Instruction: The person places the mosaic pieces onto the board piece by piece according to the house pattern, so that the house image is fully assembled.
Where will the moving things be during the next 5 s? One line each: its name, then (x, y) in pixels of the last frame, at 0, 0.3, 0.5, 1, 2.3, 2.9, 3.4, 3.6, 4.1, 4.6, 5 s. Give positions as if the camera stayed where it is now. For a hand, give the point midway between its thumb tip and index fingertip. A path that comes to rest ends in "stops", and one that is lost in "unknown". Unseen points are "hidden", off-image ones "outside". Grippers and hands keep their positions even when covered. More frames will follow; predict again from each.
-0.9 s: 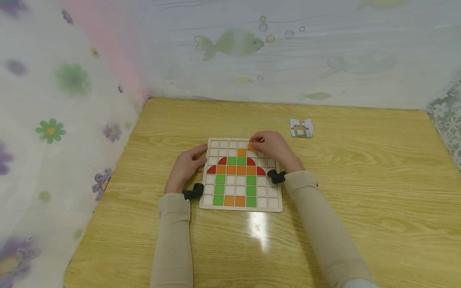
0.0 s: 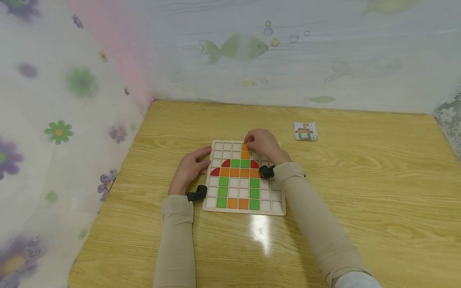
round orange mosaic piece: hidden hidden hidden hidden (296, 165) (296, 165) (297, 164) (297, 164) (291, 162) (277, 156) (266, 148)
right hand: (244, 144) (244, 142) (246, 142) (259, 144) (293, 152) (293, 161) (293, 164) (293, 163) (287, 159) (275, 155) (263, 146)

